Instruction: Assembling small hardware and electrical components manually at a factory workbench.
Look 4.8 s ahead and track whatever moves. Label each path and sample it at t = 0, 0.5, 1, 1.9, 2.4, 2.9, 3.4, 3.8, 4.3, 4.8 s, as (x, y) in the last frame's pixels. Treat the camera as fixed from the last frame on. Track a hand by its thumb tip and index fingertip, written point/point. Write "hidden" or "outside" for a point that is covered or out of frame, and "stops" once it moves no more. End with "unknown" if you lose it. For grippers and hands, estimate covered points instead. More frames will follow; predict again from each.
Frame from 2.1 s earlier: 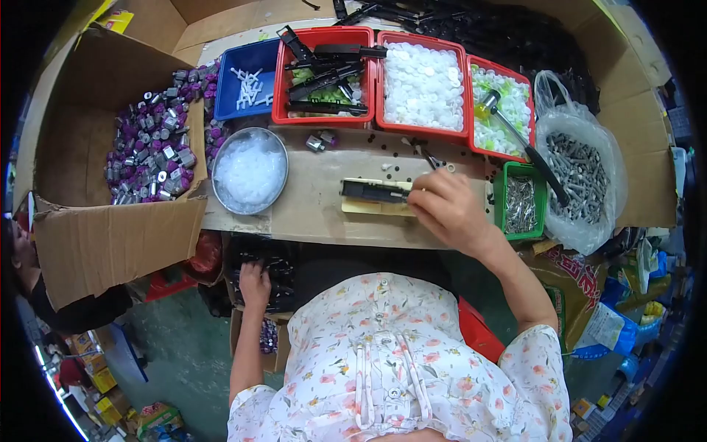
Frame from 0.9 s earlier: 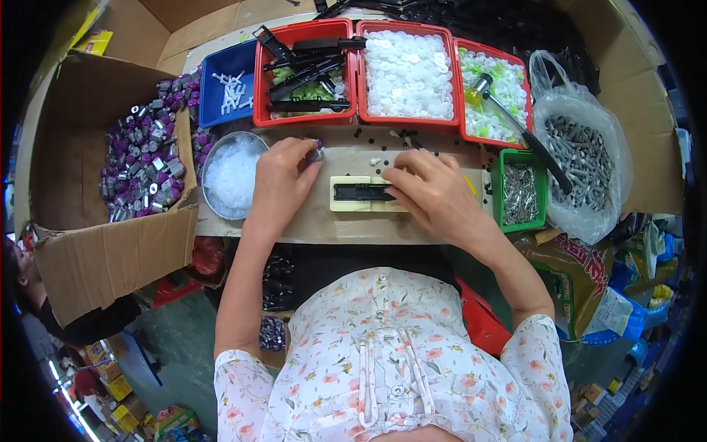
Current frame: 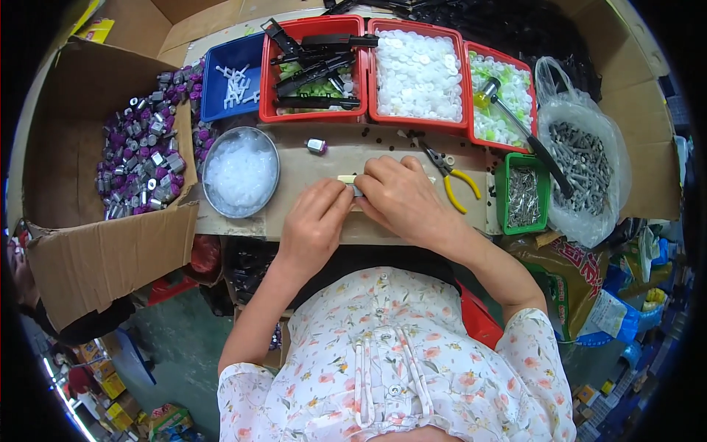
green plastic gear: hidden hidden hidden (360, 123) (383, 179) (395, 189) (385, 199) (383, 210) (367, 193) (371, 192)
thin metal axle pin: hidden hidden hidden hidden (391, 184) (397, 191) (383, 202) (373, 210) (367, 193) hidden
left hand: (346, 208)/(350, 190) (351, 213)/(351, 193) (322, 89)/(318, 87) (348, 121)/(354, 118) (368, 179)/(374, 169) (376, 190)/(381, 184) (374, 214)/(377, 199) (379, 223)/(382, 198) (357, 211)/(359, 188) (362, 216)/(373, 197)
right hand: (363, 203)/(363, 187) (368, 210)/(364, 191) (522, 190)/(523, 184) (445, 174)/(450, 171) (402, 195)/(407, 186) (405, 201)/(410, 189) (397, 207)/(399, 195) (393, 214)/(393, 204) (384, 200)/(381, 192) (390, 201)/(383, 189)

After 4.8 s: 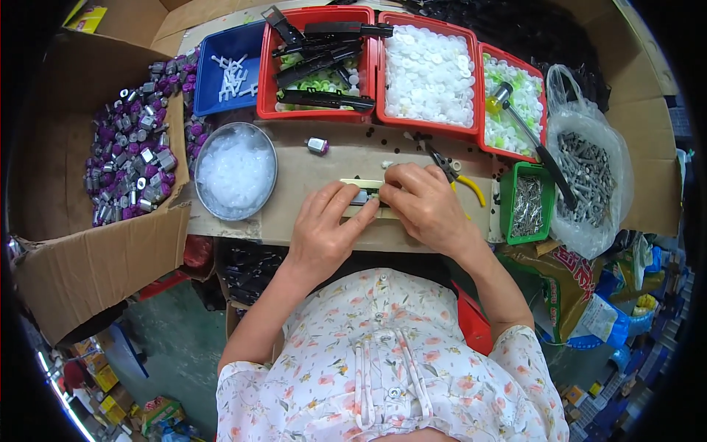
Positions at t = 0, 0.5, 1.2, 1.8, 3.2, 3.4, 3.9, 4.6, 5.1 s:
white plastic gear: hidden hidden hidden (439, 119) (430, 177) (425, 177) (424, 181) (396, 194) (382, 196)
thin metal axle pin: hidden hidden hidden hidden (435, 181) (429, 181) (439, 184) (394, 195) hidden
left hand: (362, 220)/(375, 201) (367, 218)/(373, 202) (423, 119)/(427, 109) (442, 110)/(437, 115) (423, 177)/(426, 163) (416, 175)/(417, 162) (412, 183)/(416, 169) (384, 208)/(386, 179) (373, 223)/(380, 206)
right hand: (392, 206)/(385, 193) (388, 200)/(390, 193) (526, 199)/(527, 195) (488, 175)/(492, 167) (435, 192)/(445, 185) (431, 195)/(438, 187) (436, 186)/(444, 172) (406, 201)/(408, 192) (392, 205)/(394, 197)

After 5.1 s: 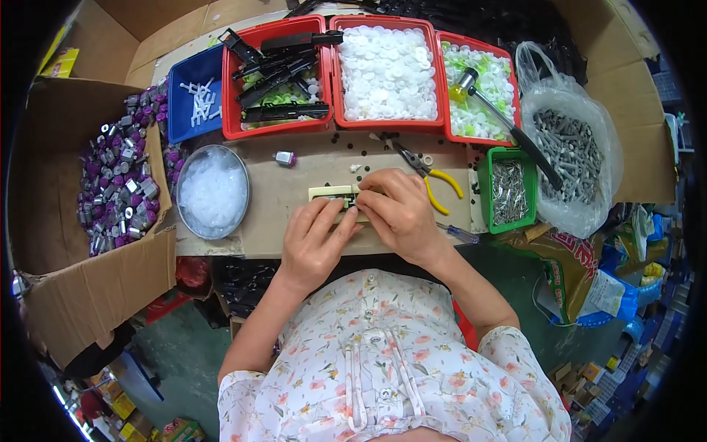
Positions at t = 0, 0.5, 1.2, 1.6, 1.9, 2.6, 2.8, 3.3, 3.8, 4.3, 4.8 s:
green plastic gear: hidden hidden hidden hidden hidden hidden hidden hidden (483, 154) (469, 184) (454, 197)
thin metal axle pin: hidden hidden hidden hidden hidden (503, 188) (502, 185) (502, 181) (493, 158) (468, 180) (448, 200)
left hand: (351, 228)/(353, 211) (347, 230)/(350, 214) (337, 228)/(344, 215) (338, 232)/(347, 216) (313, 189)/(314, 173) (479, 112)/(484, 107) (455, 126)/(463, 116) (448, 123)/(447, 125) (468, 158)/(464, 153) (452, 191)/(456, 182) (426, 199)/(438, 187)
right hand: (366, 208)/(365, 200) (366, 210)/(364, 203) (366, 223)/(358, 203) (508, 189)/(513, 180) (514, 189)/(518, 185) (506, 191)/(511, 193) (504, 188)/(511, 189) (504, 184)/(512, 185) (498, 172)/(501, 173) (472, 186)/(476, 184) (450, 196)/(442, 193)

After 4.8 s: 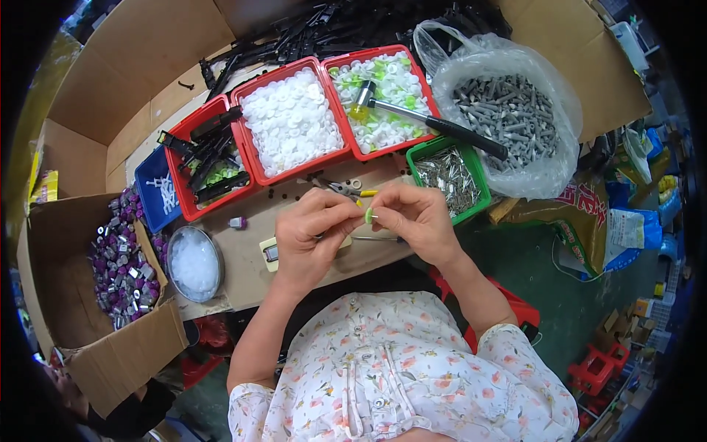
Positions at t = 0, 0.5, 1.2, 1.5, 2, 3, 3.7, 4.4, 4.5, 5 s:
green plastic gear: (369, 215) (339, 230) (317, 240) (306, 240) stops
thin metal axle pin: (374, 217) (340, 231) (321, 242) (308, 241) hidden hidden hidden hidden hidden hidden
white plastic plunger: hidden hidden hidden hidden hidden hidden (162, 198) (152, 181) (151, 188) (172, 239)
grey plastic cylinder: hidden hidden hidden hidden hidden hidden hidden (504, 111) (510, 109) (465, 138)
left hand: (353, 223)/(359, 209) (349, 246)/(344, 218) (333, 254)/(323, 223) (305, 259)/(289, 237) (318, 264)/(312, 247) (307, 261)/(302, 250) (168, 194)/(162, 189) (153, 182)/(152, 174) (153, 190)/(150, 178) (168, 246)/(164, 239)
right hand: (374, 213)/(368, 212) (357, 228)/(354, 222) (336, 240)/(330, 233) (323, 243)/(318, 237) (321, 244)/(314, 237) (484, 117)/(477, 106) (505, 94)/(509, 93) (509, 118)/(506, 106) (512, 114)/(510, 106) (514, 135)/(506, 120)

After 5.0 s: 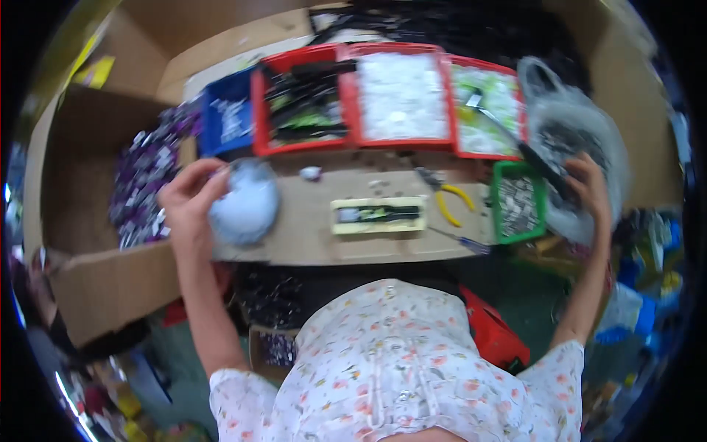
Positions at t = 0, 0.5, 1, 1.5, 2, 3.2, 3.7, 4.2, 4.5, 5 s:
white plastic plunger: (230, 168) (243, 205) (321, 215) (343, 220) (361, 221) (380, 217) (384, 212) (385, 213) stops
grey plastic cylinder: (537, 168) (476, 188) (373, 219) (368, 222) (379, 221) (403, 216) stops
left hand: (223, 174)/(220, 166) (241, 209)/(237, 195) (310, 219)/(302, 202) (336, 225)/(329, 209) (352, 231)/(351, 215) (367, 225)/(364, 206) (369, 221)/(371, 207) (378, 222)/(379, 204) stops
right hand: (568, 180)/(566, 165) (588, 154)/(587, 137) (393, 229)/(386, 210) (387, 233)/(381, 216) (395, 230)/(391, 210) (413, 234)/(411, 209) (417, 227)/(415, 206) (411, 229)/(408, 205) (411, 226)/(410, 203) (420, 223)/(417, 201)

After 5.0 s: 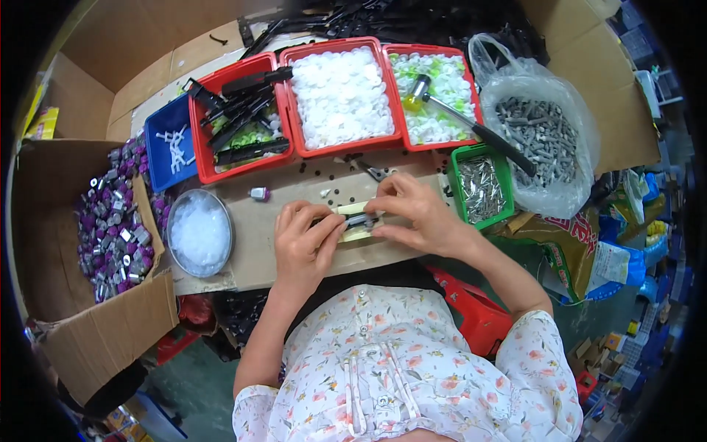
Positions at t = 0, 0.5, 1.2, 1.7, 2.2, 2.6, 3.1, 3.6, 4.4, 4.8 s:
black plastic housing cover: hidden hidden hidden (349, 140) (316, 216) (332, 220) (333, 221) (347, 220) stops
yellow-faced mallet with black grip: (468, 123) (468, 123) (468, 123) (468, 123) (468, 123) (468, 123) (468, 123) (468, 123) (444, 197) (418, 233)
left hand: (338, 227)/(339, 217) (338, 226)/(335, 210) (311, 224)/(307, 210) (330, 195)/(300, 147) (328, 227)/(314, 186) (276, 241)/(252, 216) (289, 243)/(274, 222) (340, 238)/(340, 220) (332, 233)/(339, 218) (334, 234)/(340, 218)
right hand: (382, 226)/(375, 204) (368, 29)/(363, 21) (407, 6)/outside (368, 104)/(365, 91) (347, 228)/(337, 196) (356, 227)/(352, 205) (358, 230)/(349, 210) (362, 227)/(351, 205) (444, 197)/(444, 185) (419, 240)/(422, 222)

